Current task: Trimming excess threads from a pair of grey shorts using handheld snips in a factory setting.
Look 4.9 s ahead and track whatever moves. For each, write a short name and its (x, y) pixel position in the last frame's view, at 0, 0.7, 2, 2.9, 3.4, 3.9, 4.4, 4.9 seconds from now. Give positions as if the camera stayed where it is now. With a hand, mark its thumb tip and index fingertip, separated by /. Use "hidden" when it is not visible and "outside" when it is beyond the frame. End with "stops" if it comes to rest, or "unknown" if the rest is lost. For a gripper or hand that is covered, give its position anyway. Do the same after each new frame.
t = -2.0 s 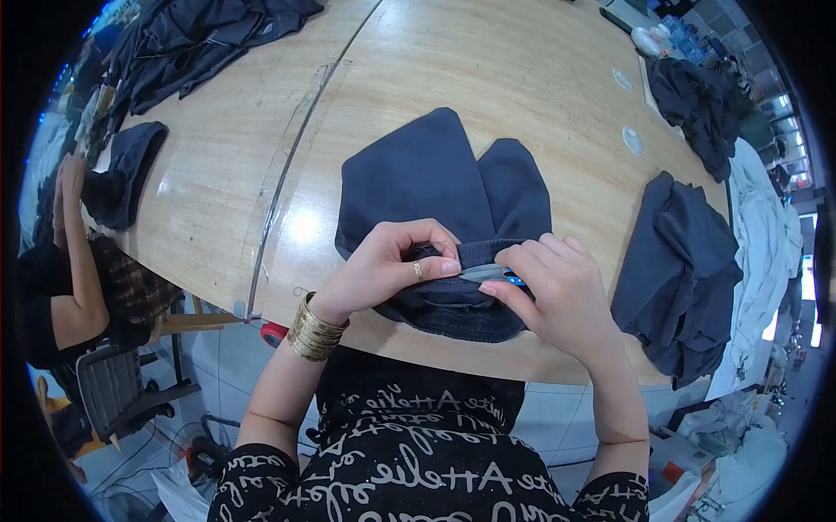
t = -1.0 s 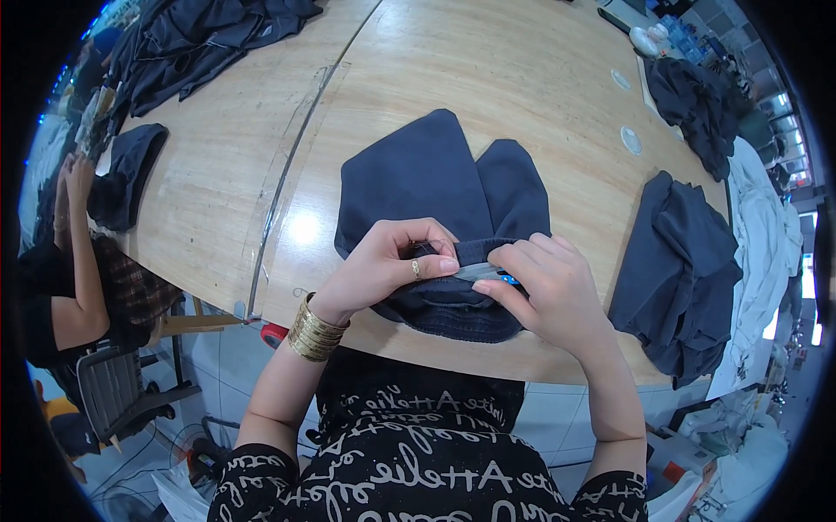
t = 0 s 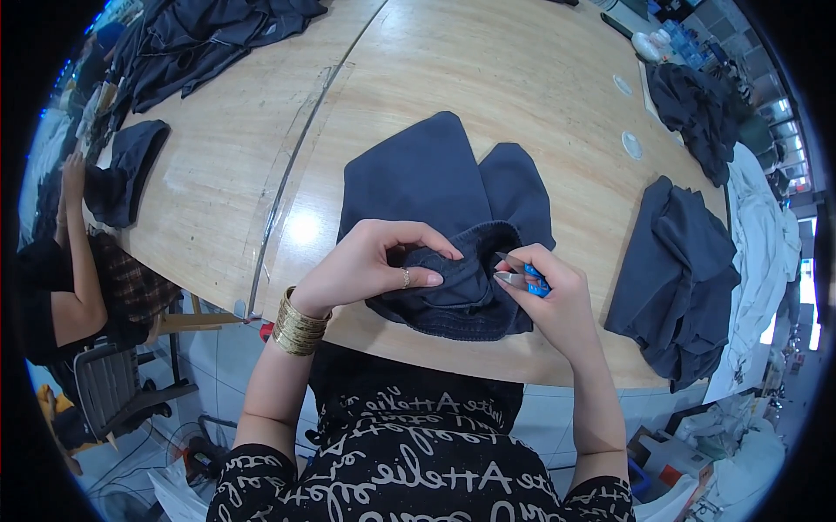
blue-handled thread snips: (526, 279) (496, 280) (505, 271) (516, 342) (574, 267) (561, 270) (599, 232) (610, 230)
small white paper tag: hidden hidden hidden hidden hidden hidden (320, 234) (296, 350)
left hand: (442, 284)/(452, 255) (441, 265)/(438, 263) (445, 266)/(441, 264) (293, 336)/(298, 321) (450, 267)/(449, 256) (455, 290)/(459, 280) (349, 244)/(353, 221) (310, 365)/(305, 371)
right hand: (504, 282)/(510, 268) (484, 300)/(505, 280) (478, 299)/(499, 262) (483, 342)/(488, 340) (534, 270)/(535, 255) (518, 280)/(523, 267) (554, 233)/(560, 225) (570, 222)/(577, 221)

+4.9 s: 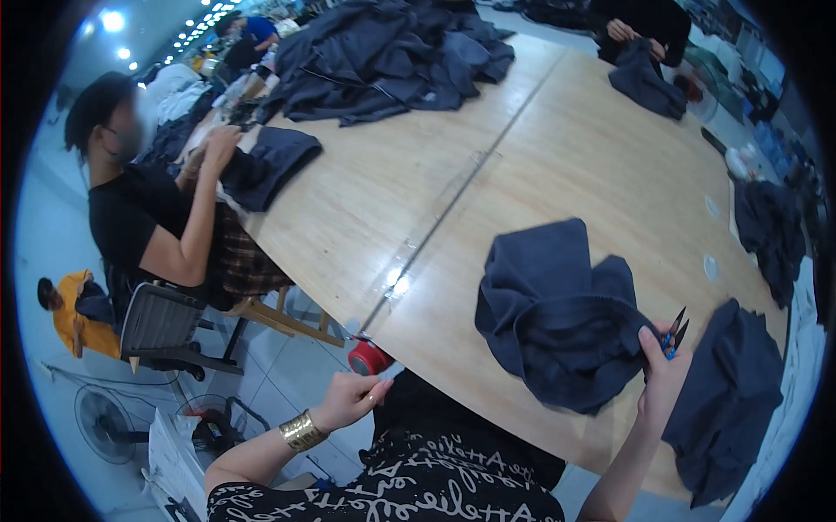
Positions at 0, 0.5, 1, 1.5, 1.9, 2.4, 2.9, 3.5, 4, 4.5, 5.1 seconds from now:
grey shorts: (559, 311) (565, 342) (647, 151) (563, 233) (562, 233) (547, 266) (546, 269) (547, 267) (554, 264) (528, 290) (517, 290)
blue-handled thread snips: (674, 337) (684, 397) (632, 356) (602, 334) (590, 311) (549, 356) (632, 348) (547, 453) (599, 367) (578, 244) (656, 279)
left hand: (397, 390)/(389, 394) (509, 306)/(544, 283) (524, 53)/(564, 34) (469, 290)/(483, 246) (506, 297)/(521, 259) (490, 348)/(492, 345) (499, 336)/(492, 342) (499, 334)/(491, 339) (496, 336)/(495, 340) (439, 350)/(442, 353) (434, 340)/(436, 344)
right hand: (645, 326)/(650, 326) (645, 410)/(659, 377) (791, 203)/(787, 166) (595, 338)/(608, 312) (586, 309)/(590, 291) (539, 352)/(545, 333) (607, 339)/(589, 337) (511, 509)/(502, 503) (555, 380)/(549, 351) (567, 246)/(576, 237) (646, 266)/(645, 266)

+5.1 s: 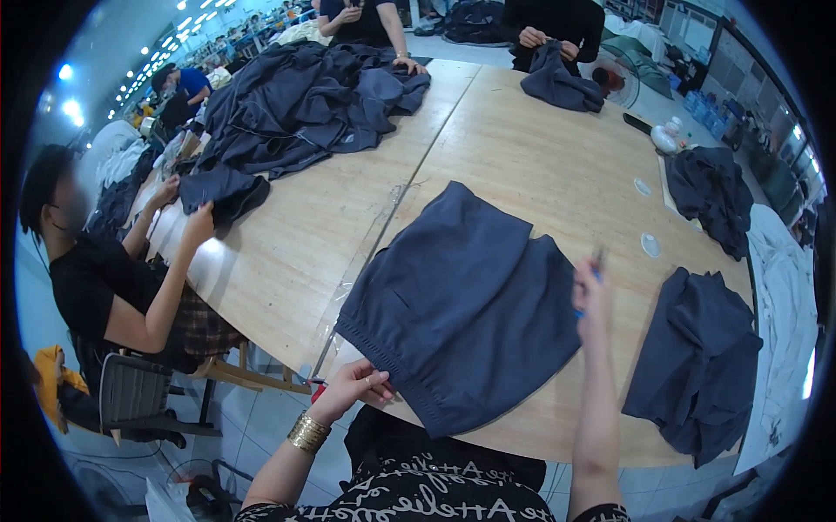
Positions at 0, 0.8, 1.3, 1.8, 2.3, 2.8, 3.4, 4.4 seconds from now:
grey shorts: (457, 311) (498, 324) (516, 370) (532, 202) (478, 273) (480, 275) (498, 280) (484, 279)
blue-handled thread snips: (594, 271) (620, 295) (590, 297) (754, 194) (610, 331) (481, 351) (541, 353) (506, 329)
left hand: (386, 372)/(389, 376) (470, 354)/(478, 337) (475, 400)/(490, 390) (395, 158)/(421, 136) (390, 324)/(391, 308) (440, 374)/(437, 349) (425, 307)/(421, 305) (418, 310)/(417, 315)
right hand: (581, 262)/(580, 262) (602, 286)/(597, 279) (571, 300)/(580, 296) (726, 177)/(725, 183) (594, 333)/(603, 319) (468, 346)/(478, 324) (522, 348)/(526, 340) (508, 335)/(502, 308)

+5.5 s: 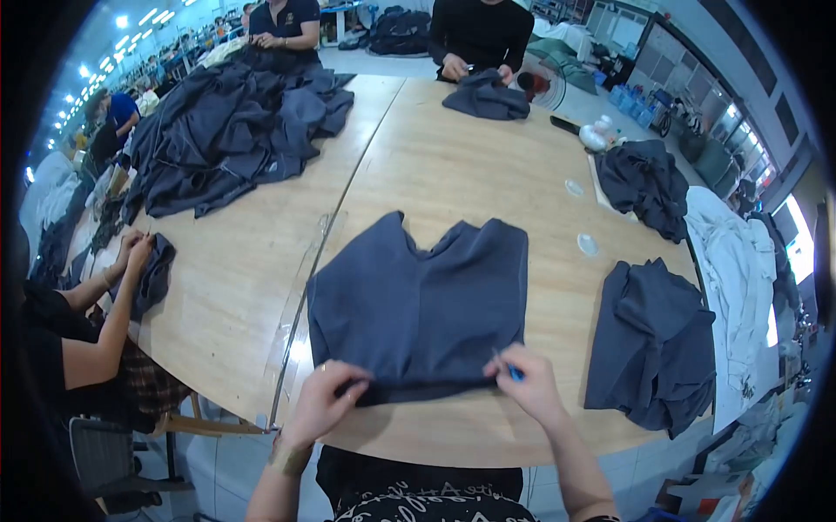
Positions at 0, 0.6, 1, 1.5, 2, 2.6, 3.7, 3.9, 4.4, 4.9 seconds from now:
grey shorts: (421, 311) (405, 348) (414, 355) (461, 251) (430, 299) (422, 344) (402, 355) (412, 355) (430, 355) (427, 355)
blue-handled thread snips: (509, 368) (546, 338) (599, 287) (665, 203) (590, 219) (506, 238) (464, 377) (477, 382) (488, 376) (524, 344)
left hand: (366, 387)/(367, 378) (301, 376)/(302, 380) (358, 382)/(350, 374) (323, 192)/(354, 185) (338, 348)/(348, 331) (295, 349)/(317, 352) (463, 393)/(456, 353) (434, 375)/(444, 380) (398, 373)/(426, 369) (406, 374)/(428, 372)
right hand: (493, 374)/(488, 360) (532, 344)/(544, 332) (560, 346)/(561, 343) (653, 202)/(655, 188) (584, 336)/(582, 336) (482, 245)/(490, 239) (448, 378)/(449, 372) (457, 379)/(453, 364) (467, 374)/(465, 351) (511, 343)/(513, 315)

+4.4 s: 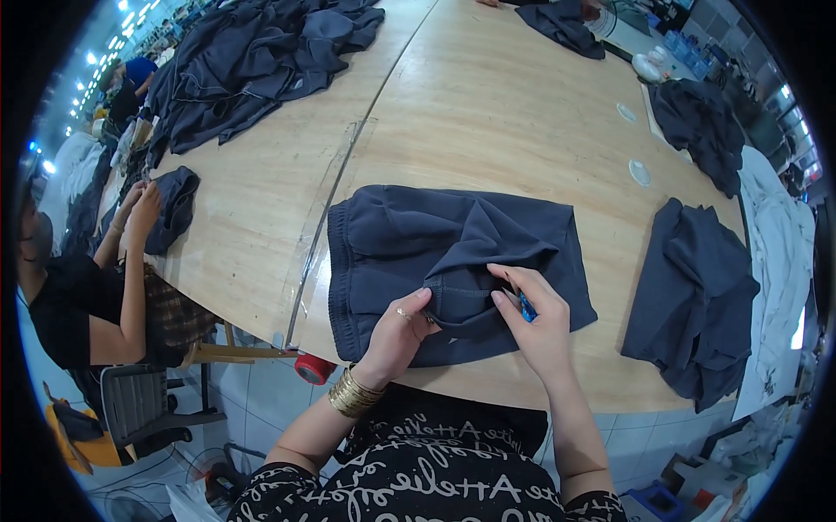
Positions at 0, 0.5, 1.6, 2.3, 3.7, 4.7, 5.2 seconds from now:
grey shorts: (457, 271) (454, 273) (454, 278) (462, 274) (455, 271) (508, 283) (515, 298)
blue-handled thread snips: (520, 301) (562, 270) (586, 300) (602, 302) hidden (543, 321) (592, 312)
right hand: (496, 297)/(495, 271) (549, 268)/(553, 236) (573, 293)/(581, 278) (581, 289)/(585, 275) (598, 281)/(604, 280) (521, 319)/(528, 292) (576, 311)/(577, 291)

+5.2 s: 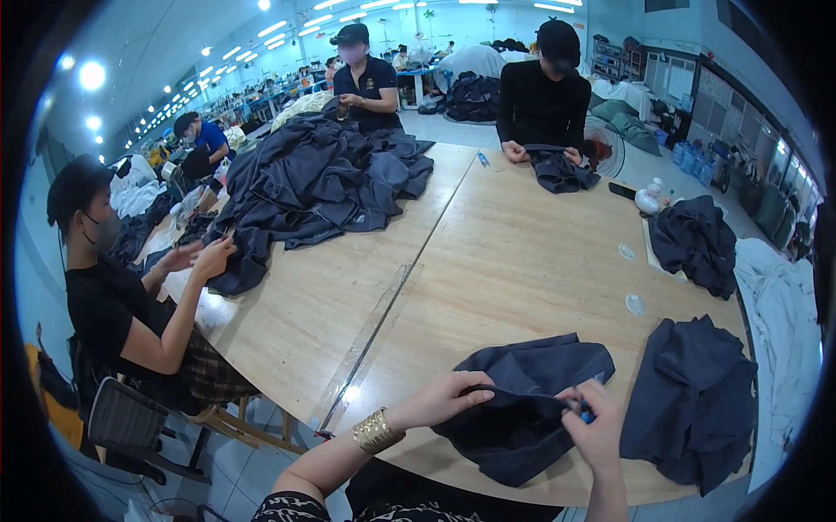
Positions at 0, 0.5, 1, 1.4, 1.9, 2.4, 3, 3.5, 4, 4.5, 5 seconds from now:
grey shorts: (522, 405) (502, 381) (501, 382) (503, 398) (499, 378) (505, 361) (509, 370) (509, 373) (516, 379) (512, 386) (505, 381)
blue-handled thread snips: (581, 411) (618, 333) (623, 332) (579, 353) (581, 335) (609, 323) (613, 326) (612, 324) (611, 328) (584, 343) (524, 411)
left hand: (489, 393)/(495, 385) (415, 314)/(426, 321) (415, 321)/(424, 327) (460, 380)/(465, 355) (471, 329)/(472, 333) (416, 308)/(436, 313) (422, 317)/(436, 323) (430, 332)/(447, 334) (456, 366)/(464, 362) (472, 377)/(473, 374) (488, 421)/(485, 410)
right hand: (569, 411)/(569, 396) (604, 358)/(600, 351) (608, 359)/(608, 349) (569, 372)/(567, 367) (578, 348)/(579, 331) (593, 344)/(591, 339) (598, 347)/(596, 340) (597, 347)/(594, 337) (594, 338)/(596, 335) (562, 351)/(568, 343) (499, 414)/(510, 406)

